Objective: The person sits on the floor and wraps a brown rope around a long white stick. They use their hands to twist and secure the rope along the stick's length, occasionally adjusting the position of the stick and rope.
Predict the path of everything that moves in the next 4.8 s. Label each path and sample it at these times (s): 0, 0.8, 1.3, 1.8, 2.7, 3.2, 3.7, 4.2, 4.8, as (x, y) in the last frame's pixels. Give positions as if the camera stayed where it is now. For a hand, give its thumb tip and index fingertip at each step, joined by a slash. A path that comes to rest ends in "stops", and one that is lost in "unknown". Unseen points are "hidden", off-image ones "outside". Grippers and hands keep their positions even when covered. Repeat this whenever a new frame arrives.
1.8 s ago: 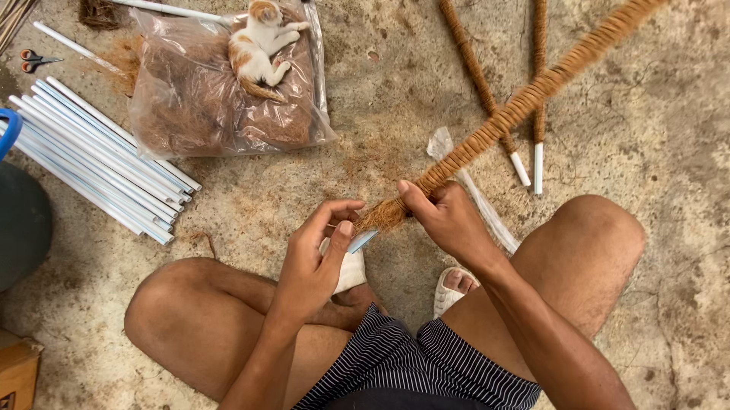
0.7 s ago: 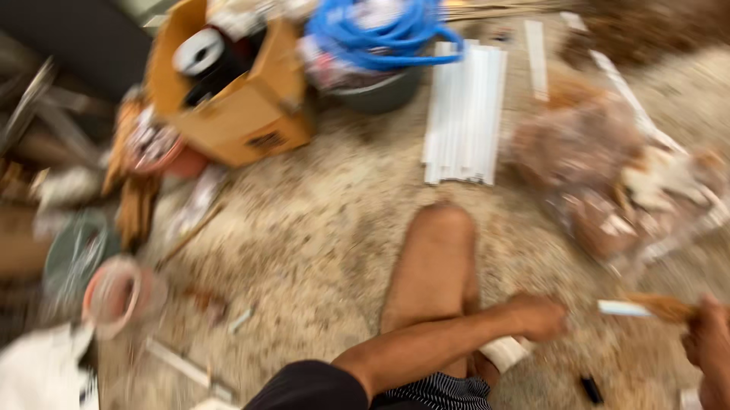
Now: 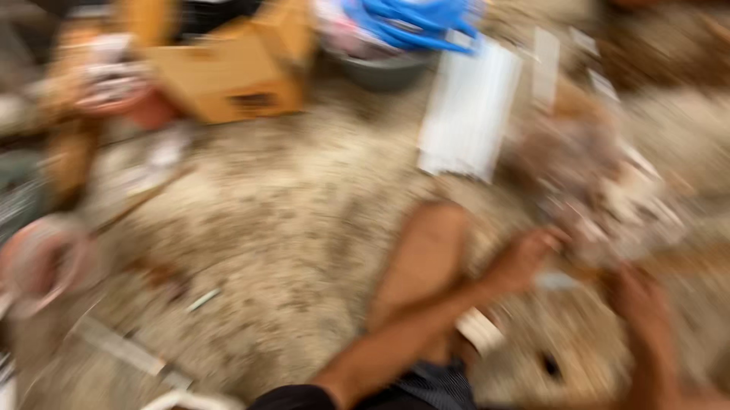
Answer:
coir-wrapped white pole: (650, 271) outside outside outside (725, 166) (589, 101) (539, 94) (499, 88) (531, 144)
black thread spool: (550, 364) (550, 364) (550, 364) (550, 364) (550, 364) (550, 364) (562, 391) outside outside
left hand: (567, 251)/(574, 244) (633, 312)/(624, 322) (634, 299)/(610, 308) (707, 232)/(675, 233) (648, 197)/(620, 201) (557, 121)/(544, 139) (474, 82)/(473, 99) (465, 131)/(458, 145) (488, 178)/(485, 187)
right hand: (596, 263)/(583, 276) (630, 297)/(600, 314) (677, 330)/(634, 320) outside outside outside (553, 397)/(573, 399) outside outside

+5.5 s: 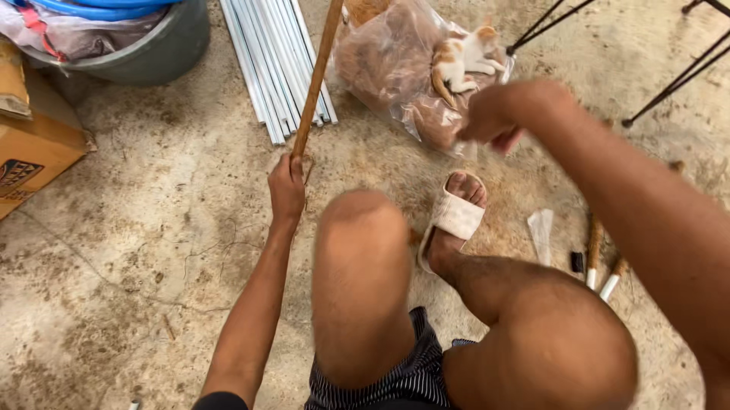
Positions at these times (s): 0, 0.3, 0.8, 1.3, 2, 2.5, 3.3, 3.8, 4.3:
coir-wrapped white pole: (319, 71) (299, 97) (295, 138) (342, 162) (327, 181) (329, 189) (295, 117) (305, 118) (322, 99)
small orange-and-black scissors: outside outside outside outside outside outside (368, 155) (455, 220) (522, 249)
left hand: (295, 156)/(296, 162) (288, 197)/(290, 196) (310, 239)/(313, 239) (331, 247)/(334, 250) (323, 246)/(329, 251) (315, 254)/(320, 257) (286, 205)/(290, 208) (300, 195)/(307, 198) (324, 182)/(329, 185)
right hand: (454, 141)/(486, 148) (396, 148)/(425, 153) (305, 0)/(302, 3) unknown

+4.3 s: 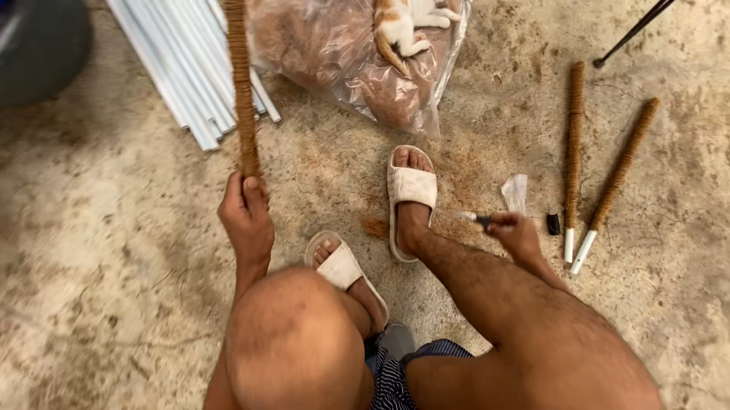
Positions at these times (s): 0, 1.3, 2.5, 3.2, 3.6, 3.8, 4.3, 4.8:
coir-wrapped white pole: (241, 80) (259, 95) (246, 77) (325, 55) (351, 20) (340, 24) (400, 65) (481, 204)
small orange-and-black scissors: (484, 221) (382, 231) (368, 233) (361, 239) stops
left hand: (256, 172)/(266, 175) (243, 166)/(250, 164) (212, 153)/(234, 155) (236, 164)/(238, 157) (241, 160)/(245, 145) (243, 170)/(243, 146) (229, 201)/(265, 203) (277, 262)/(272, 282)
right hand: (488, 229)/(491, 221) (382, 209)/(375, 234) (361, 224)/(349, 198) (275, 184)/(263, 208) (235, 193)/(231, 214) (236, 225)/(231, 242) (301, 215)/(294, 231) (274, 180)/(274, 192)

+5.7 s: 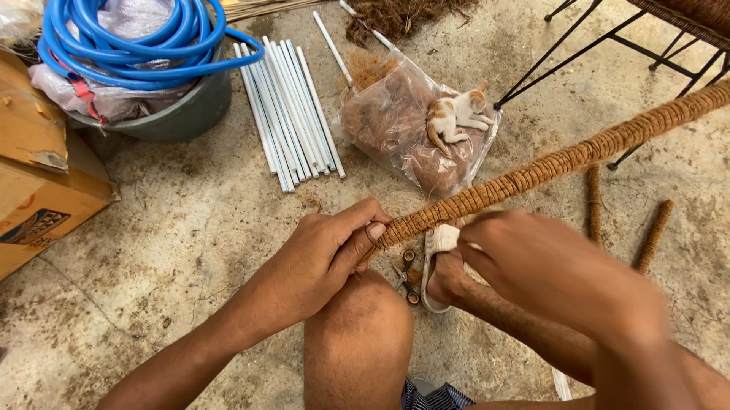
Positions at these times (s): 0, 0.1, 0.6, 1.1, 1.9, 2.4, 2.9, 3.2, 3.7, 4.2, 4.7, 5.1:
coir-wrapped white pole: (547, 167) (550, 166) (577, 158) (572, 157) (569, 103) (527, 90) (628, 251) (624, 205) (573, 124) (553, 121) (542, 143) (519, 158)
left hand: (381, 234)/(383, 245) (385, 234)/(387, 243) (396, 228)/(406, 225) (394, 227)/(404, 222) (383, 212)/(381, 215) (379, 196)/(382, 208) (423, 276)/(418, 250) (420, 255)/(411, 248) (393, 209)/(392, 206) (396, 203)/(398, 195) (392, 207)/(393, 197) (384, 214)/(383, 206)
right hand: (471, 258)/(482, 272) (460, 252)/(456, 249) (408, 226)/(401, 218) (409, 227)/(407, 218) (401, 251)/(381, 222) (405, 267)/(396, 264) (419, 211)/(412, 214) (414, 192)/(408, 200) (432, 239)/(435, 224) (401, 222)/(410, 211) (393, 216)/(402, 209) (395, 218)/(399, 213)

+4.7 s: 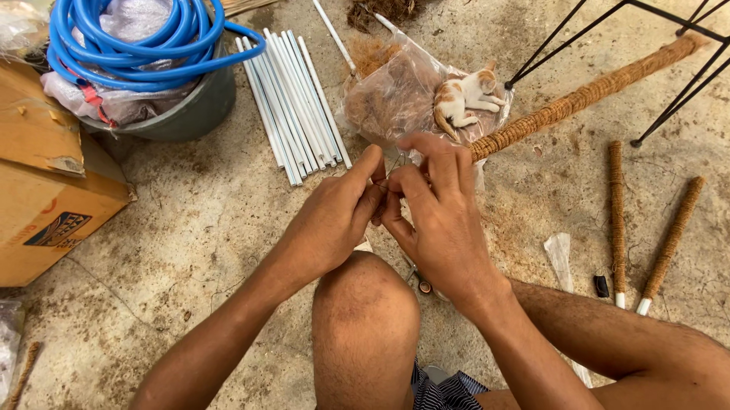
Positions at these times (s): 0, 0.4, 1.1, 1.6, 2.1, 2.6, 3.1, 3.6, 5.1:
coir-wrapped white pole: (536, 120) (513, 136) (501, 124) (493, 97) (474, 93) (478, 93) (484, 108) (484, 118) (479, 117)
left hand: (386, 190)/(387, 180) (380, 198)/(379, 190) (374, 187)/(371, 187) (380, 169)/(378, 170) (378, 160)/(377, 161) (377, 166)/(375, 166) (380, 171)/(378, 168) (381, 177)/(377, 175) (375, 168)/(375, 170)
right hand: (388, 199)/(396, 192) (392, 202)/(395, 197) (408, 192)/(405, 180) (385, 184)/(384, 175) (385, 170)/(386, 167) (387, 166)/(392, 161) (390, 164)/(391, 162) (392, 167)/(393, 162) (387, 168)/(388, 150)

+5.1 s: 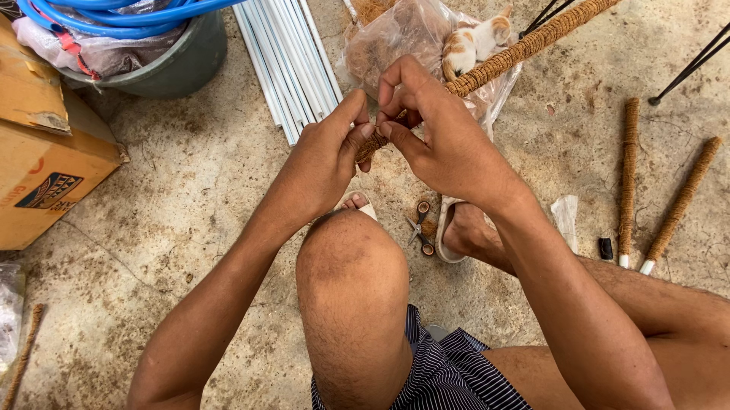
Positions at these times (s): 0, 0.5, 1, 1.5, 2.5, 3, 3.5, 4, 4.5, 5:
coir-wrapped white pole: (490, 68) (485, 69) (481, 69) (478, 68) (477, 69) (479, 69) (485, 71) (487, 75) (493, 84) (500, 87)
right hand: (385, 129)/(386, 108) (378, 146)/(378, 129) (377, 136)/(378, 124) (373, 138)/(375, 108) (377, 135)/(376, 121) (372, 143)/(378, 113) (380, 126)/(389, 106) (376, 126)/(385, 108) (376, 149)/(376, 134) (389, 134)/(389, 126)

